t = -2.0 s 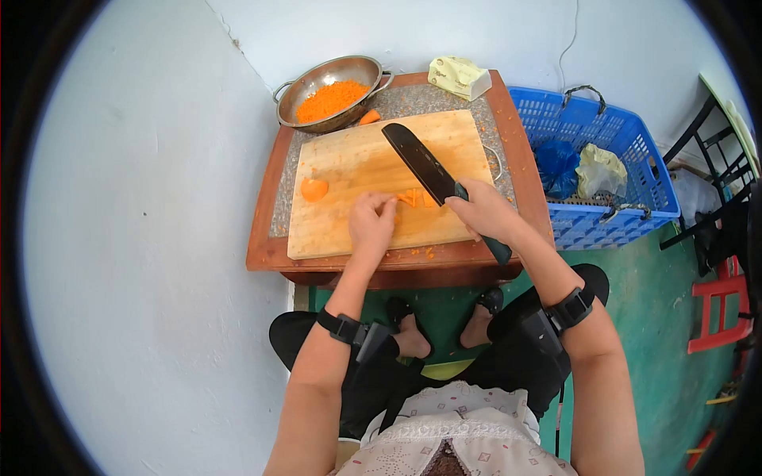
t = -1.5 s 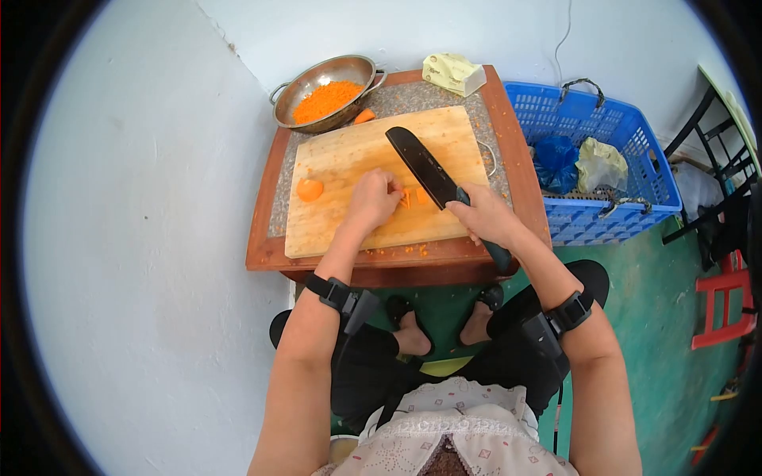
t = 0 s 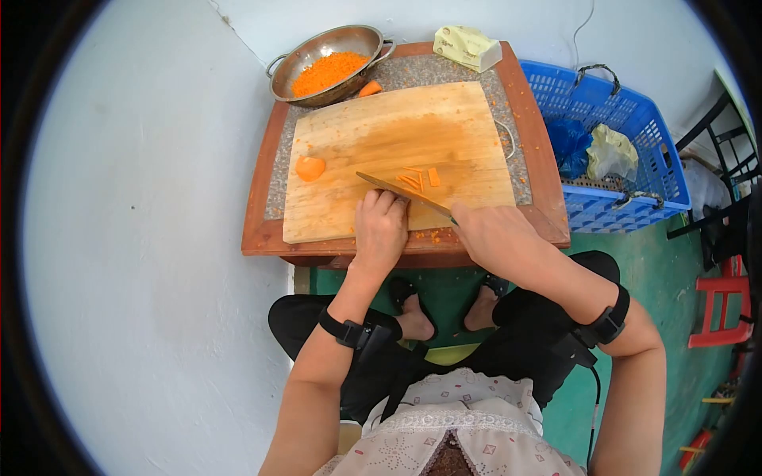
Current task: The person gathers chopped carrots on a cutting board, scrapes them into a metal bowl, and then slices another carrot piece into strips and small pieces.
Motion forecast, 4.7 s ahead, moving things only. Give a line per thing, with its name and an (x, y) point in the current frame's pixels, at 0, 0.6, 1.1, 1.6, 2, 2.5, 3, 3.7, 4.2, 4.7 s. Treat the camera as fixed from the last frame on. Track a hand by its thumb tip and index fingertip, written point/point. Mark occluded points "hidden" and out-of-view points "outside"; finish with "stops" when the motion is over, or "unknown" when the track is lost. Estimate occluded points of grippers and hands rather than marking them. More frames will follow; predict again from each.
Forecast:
black kitchen knife: (426, 201) (412, 187) (409, 184) (413, 197) (402, 179) (457, 159) (482, 164) (432, 193) (435, 186) (428, 200)
flat rectangular carrot slice: (433, 177) (433, 177) (433, 177) (433, 177) (433, 177) (433, 177) (432, 165) (392, 192) (394, 195) hidden
left hand: (404, 205)/(405, 196) (401, 208)/(405, 196) (401, 203)/(405, 195) (399, 207)/(402, 199) (401, 206)/(404, 196) (404, 174)/(405, 168) (430, 172)/(433, 159) (389, 183)/(385, 181) (400, 189)/(398, 184) (410, 203)/(410, 197)
right hand: (461, 227)/(470, 222) (451, 210)/(453, 204) (436, 208)/(445, 204) (456, 226)/(458, 222) (416, 193)/(424, 187) (466, 176)/(466, 179) (487, 182)/(488, 184) (443, 209)/(448, 209) (451, 203)/(458, 196) (465, 228)/(472, 224)

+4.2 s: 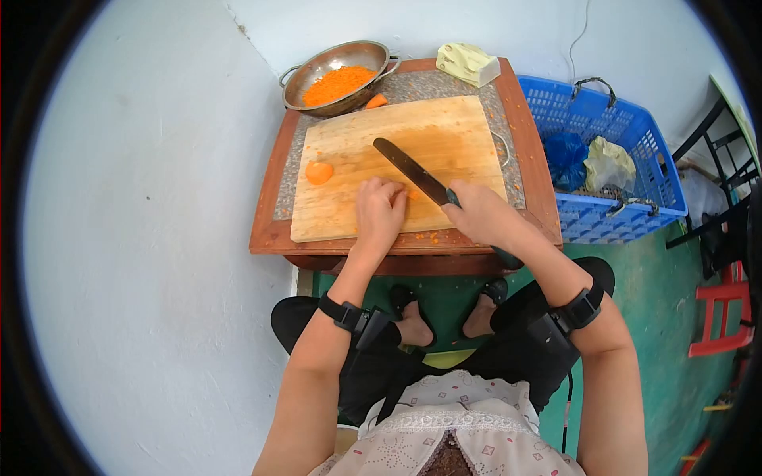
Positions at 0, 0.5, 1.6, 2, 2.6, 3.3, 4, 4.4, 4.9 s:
black kitchen knife: (433, 189) (427, 201) (428, 200) (425, 184) (409, 195) (417, 196) (440, 188) (432, 191) (423, 199)
left hand: (402, 192)/(401, 188) (411, 206)/(411, 200) (408, 208)/(409, 203) (411, 204)/(410, 198) (407, 206)/(409, 199) (408, 206)/(408, 200) (388, 207)/(384, 196) (400, 203)/(397, 201) (408, 214)/(407, 206)
right hand: (448, 204)/(455, 199) (461, 227)/(467, 223) (471, 233)/(472, 225) (446, 206)/(455, 202) (443, 222)/(445, 217) (446, 220)/(452, 217) (453, 207)/(459, 206) (447, 208)/(457, 204) (452, 217)/(461, 211)

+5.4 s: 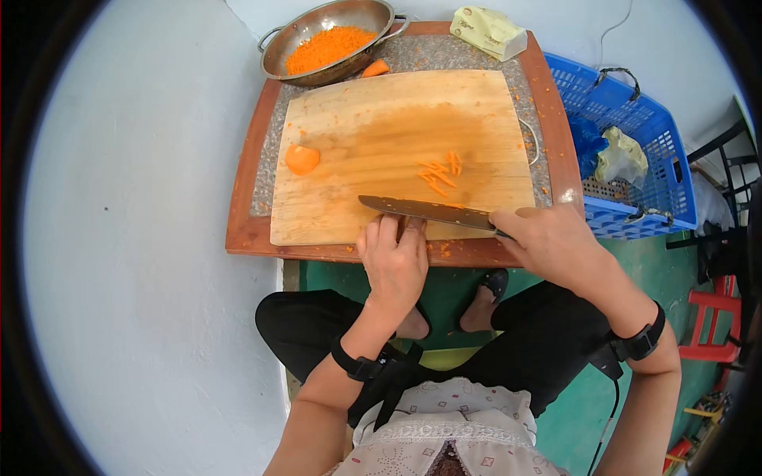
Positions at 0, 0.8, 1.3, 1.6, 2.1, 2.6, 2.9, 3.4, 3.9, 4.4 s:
black kitchen knife: (455, 215) (450, 221) (417, 203) (431, 215) (419, 208) (439, 223) (438, 220) (426, 202) (430, 214) (427, 214)
right hand: (509, 236)/(512, 228) (506, 284)/(512, 251) (467, 241)/(473, 227) (492, 256)/(493, 240) (470, 257)/(475, 236) (499, 276)/(496, 253) (492, 269)/(494, 250) (476, 241)/(481, 229) (491, 268)/(489, 245) (479, 252)/(482, 241)

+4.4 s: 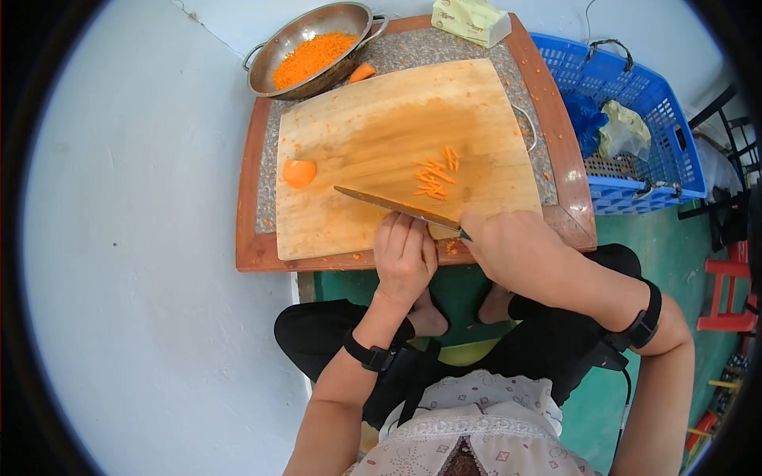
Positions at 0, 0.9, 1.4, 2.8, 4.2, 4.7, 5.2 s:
black kitchen knife: (426, 215) (426, 212) (444, 223) (445, 221) (472, 176) (514, 151) (510, 155)
left hand: (420, 230)/(421, 217) (419, 227)/(421, 216) (421, 230)/(420, 222) (421, 229)/(420, 216) (372, 135)/(428, 131) (383, 135)/(405, 128) (407, 132)/(408, 118)
right hand: (483, 248)/(485, 236) (478, 244)/(482, 233) (512, 264)/(509, 249) (511, 260)/(510, 244) (489, 197)/(495, 199) (511, 161)/(523, 173) (512, 172)/(516, 172)

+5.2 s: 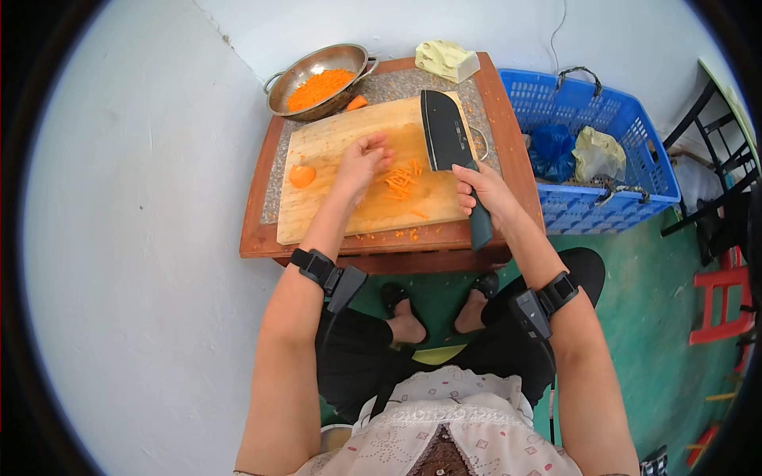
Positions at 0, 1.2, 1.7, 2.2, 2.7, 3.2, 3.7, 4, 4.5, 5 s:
left hand: (382, 144)/(385, 135) (392, 177)/(396, 174) (399, 165)/(419, 163) (390, 176)/(394, 174) (401, 197)/(395, 183) (398, 173)/(392, 167) (415, 174)/(415, 172) (398, 150)/(396, 148) (393, 174)/(389, 170) (413, 216)/(413, 207)

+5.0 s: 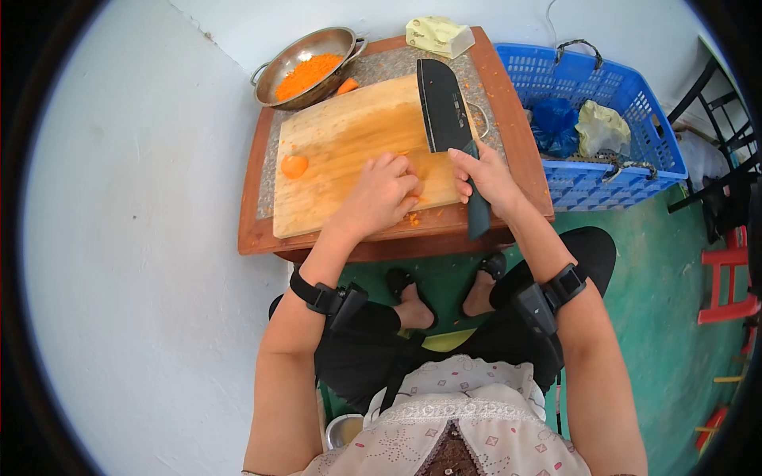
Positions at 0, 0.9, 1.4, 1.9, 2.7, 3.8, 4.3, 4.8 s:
black kitchen knife: (451, 136) (447, 141) (417, 164) (404, 166) (417, 163) (414, 167) (418, 158) (410, 162)
left hand: (412, 201)/(412, 192) (388, 177)/(380, 157) (393, 176)/(381, 154) (394, 176)/(381, 157) (398, 175)/(388, 160) (398, 173)/(394, 162) (398, 170)/(392, 162) (396, 167)/(391, 165)
right hand: (451, 151)/(458, 157) (445, 157)/(453, 160) (429, 191)/(437, 179) (421, 197)/(432, 186) (432, 186)/(443, 182) (435, 199)/(444, 193) (439, 192)/(449, 188) (434, 202)/(438, 189)

